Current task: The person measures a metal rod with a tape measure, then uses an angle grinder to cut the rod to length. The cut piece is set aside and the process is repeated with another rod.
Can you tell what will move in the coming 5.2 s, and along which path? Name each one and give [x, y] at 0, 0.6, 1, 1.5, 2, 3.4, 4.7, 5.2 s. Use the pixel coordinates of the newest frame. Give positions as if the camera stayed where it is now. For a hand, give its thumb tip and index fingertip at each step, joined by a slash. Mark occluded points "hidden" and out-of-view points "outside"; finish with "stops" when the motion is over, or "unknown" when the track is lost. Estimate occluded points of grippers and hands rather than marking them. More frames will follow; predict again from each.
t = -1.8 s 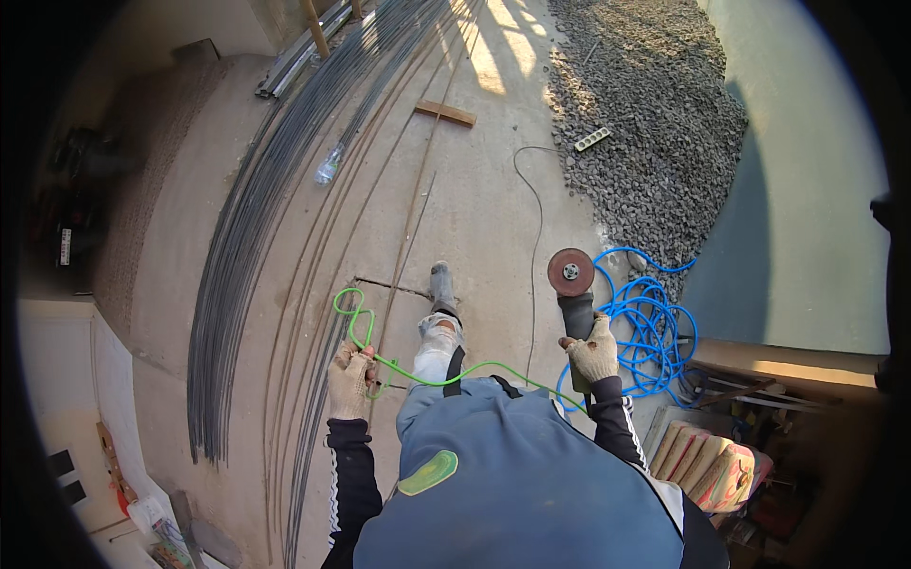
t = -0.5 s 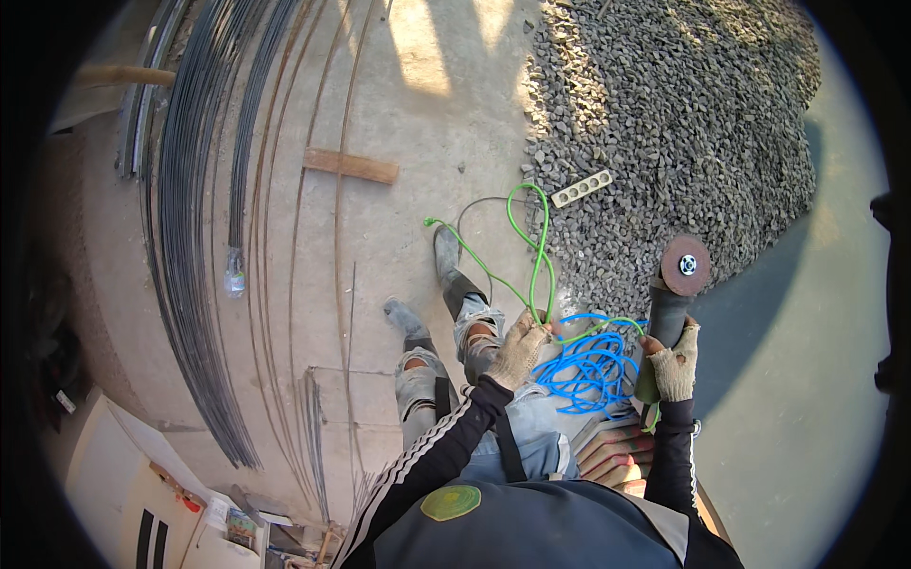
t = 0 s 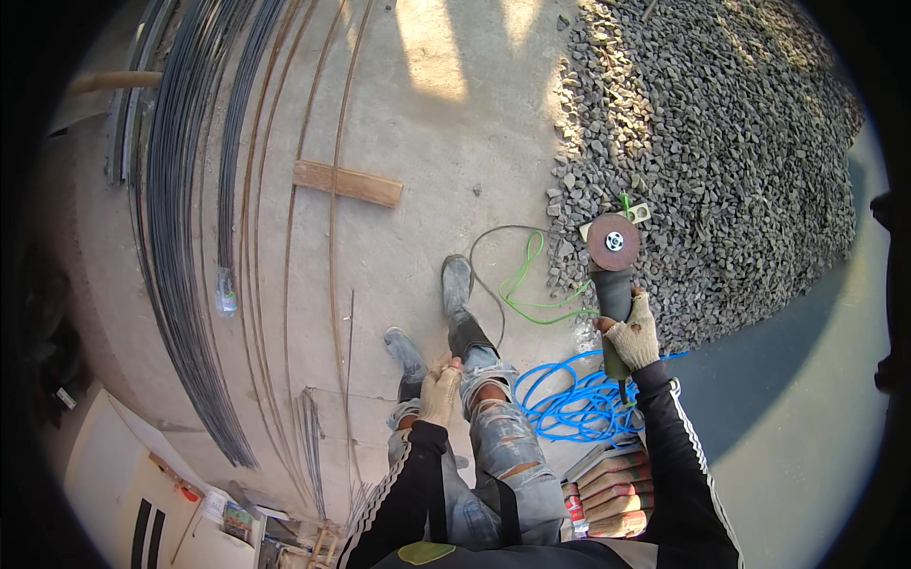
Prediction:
green and grey angle grinder: [613, 284] [505, 152] [516, 152] [502, 159] stops
left hand: [451, 369]/[450, 358] [376, 466]/[373, 462] [398, 457]/[397, 453] [411, 457]/[406, 447] [440, 465]/[435, 456] [436, 489]/[435, 489] [469, 469]/[468, 461] [462, 473]/[463, 463]
right hand: [599, 321]/[624, 291] [496, 164]/[512, 161] [510, 170]/[522, 162] [480, 268]/[486, 244] [478, 414]/[475, 395] [486, 451]/[480, 448] [544, 454]/[535, 447] [524, 446]/[527, 437]

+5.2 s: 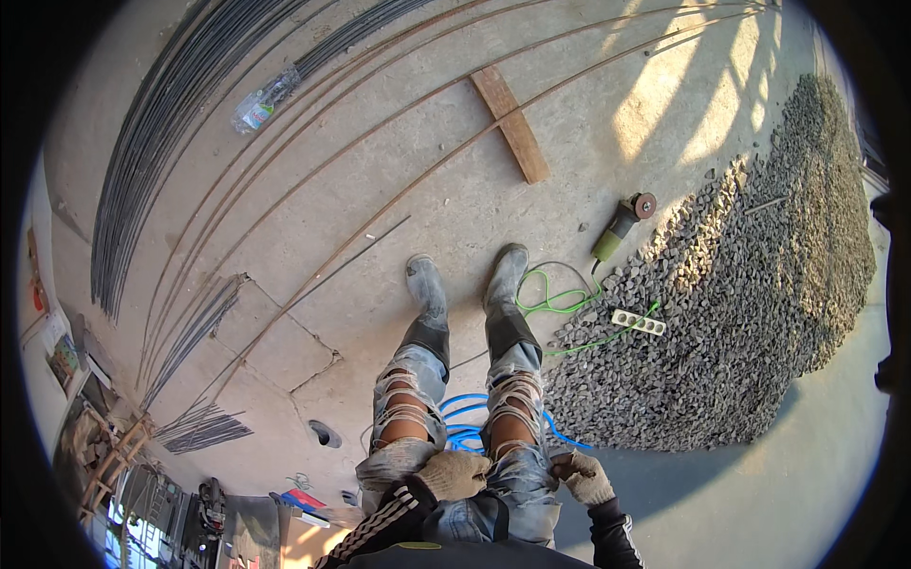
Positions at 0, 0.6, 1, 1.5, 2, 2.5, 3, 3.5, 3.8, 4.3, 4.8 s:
long rusty metal rod: [455, 151] [457, 149] [469, 129] [464, 130] [440, 151] [417, 167] [425, 160] [445, 142] [449, 138] [445, 147] [443, 157]
short wooden plank: [510, 124] [510, 124] [510, 124] [510, 124] [510, 124] [510, 124] [510, 124] [510, 124] [510, 124] [515, 118] [472, 150]
left hand: [486, 480]/[486, 469] [361, 245]/[351, 224] [344, 261]/[333, 243] [334, 265]/[323, 252] [323, 269]/[317, 268] [323, 270]/[317, 268] [321, 270]/[315, 271] [328, 265]/[323, 257] [349, 238]/[343, 232] [349, 239]/[345, 238] [365, 231]/[361, 230]
right hand: [565, 469]/[560, 461] [509, 199]/[503, 192] [485, 138]/[477, 136] [484, 134]/[478, 133] [487, 129]/[476, 127] [490, 125]/[483, 125] [487, 123]/[480, 123] [481, 120]/[476, 122] [481, 126]/[477, 127] [518, 158]/[541, 140] [493, 196]/[511, 171]

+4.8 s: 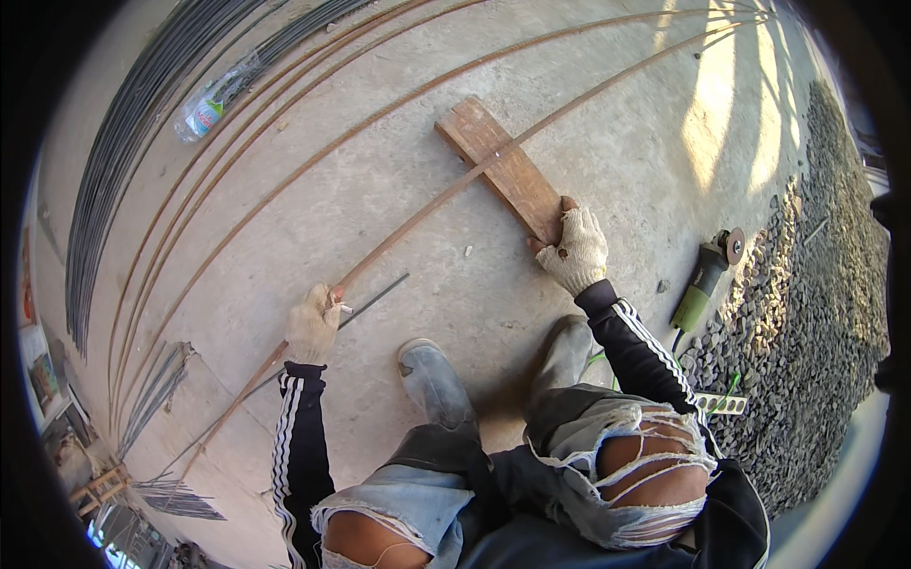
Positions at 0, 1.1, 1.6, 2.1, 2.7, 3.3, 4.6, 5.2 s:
green power cord with plug: [598, 358] [598, 358] [598, 358] [598, 358] [642, 403] [648, 406] [640, 401] [657, 347]
long rusty metal rod: [458, 185] [444, 175] [430, 151] [438, 176] [434, 163] [434, 163] [434, 163] [442, 174]
short wooden plank: [505, 168] [487, 184] stops
left hand: [336, 298]/[330, 297] [340, 273]/[339, 267] [321, 253]/[322, 253] [320, 285]/[318, 266] [258, 291]/[260, 265] [263, 267]/[262, 244] [266, 299]/[266, 263] [381, 307]/[376, 278]
right hand: [540, 242]/[567, 200] [572, 264]/[602, 236] [678, 397]/[683, 399] [719, 387]/[728, 392] [719, 418]/[722, 418] [701, 409]/[705, 406] [696, 400]/[702, 397] [694, 288]/[699, 287]

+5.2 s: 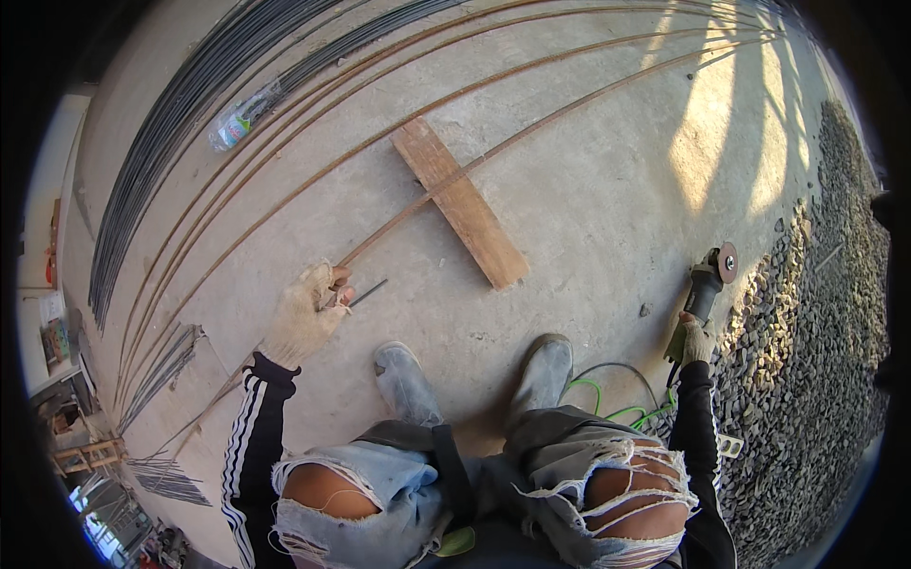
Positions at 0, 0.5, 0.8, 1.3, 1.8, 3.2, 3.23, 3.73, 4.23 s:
green and grey angle grinder: [703, 299] [612, 225] [560, 221] [537, 252] [587, 187] [544, 177] stops
left hand: [349, 298]/[348, 273] [630, 274]/[611, 241] [581, 220]/[578, 212] [556, 265]/[539, 247] [554, 306]/[536, 232] [359, 265]/[353, 250] stops
right hand: [685, 314]/[692, 314] [604, 294]/[634, 254] [581, 274]/[564, 259] [569, 258]/[521, 271] [580, 184]/[562, 185] [542, 206]/[551, 183] stops

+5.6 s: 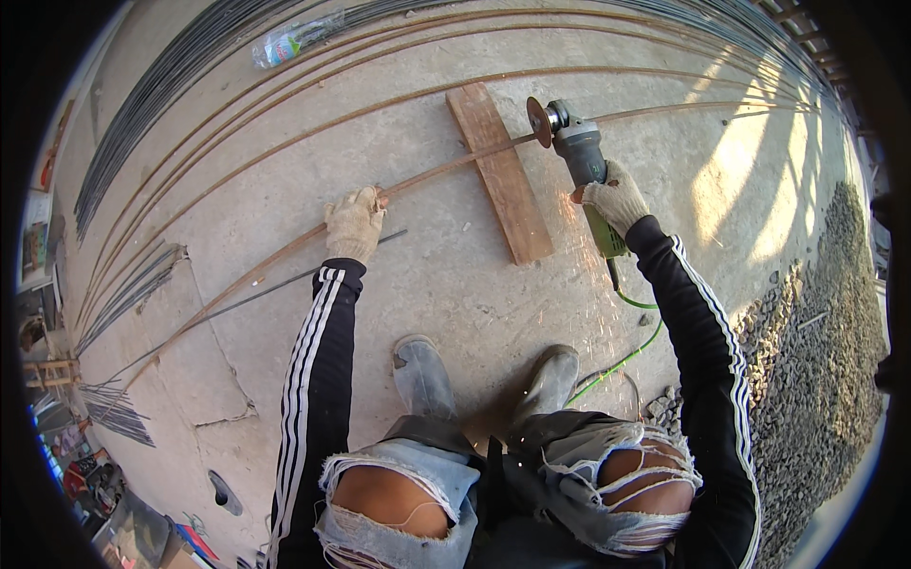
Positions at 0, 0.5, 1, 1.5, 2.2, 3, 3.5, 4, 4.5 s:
green and grey angle grinder: [585, 168] [612, 178] [596, 178] [589, 174] stops
right hand: [579, 196]/[589, 178] [599, 208]/[611, 192] [587, 207]/[599, 188] [579, 203]/[593, 185] [580, 204]/[593, 185] [577, 194]/[586, 177] [579, 200]/[590, 179] stops

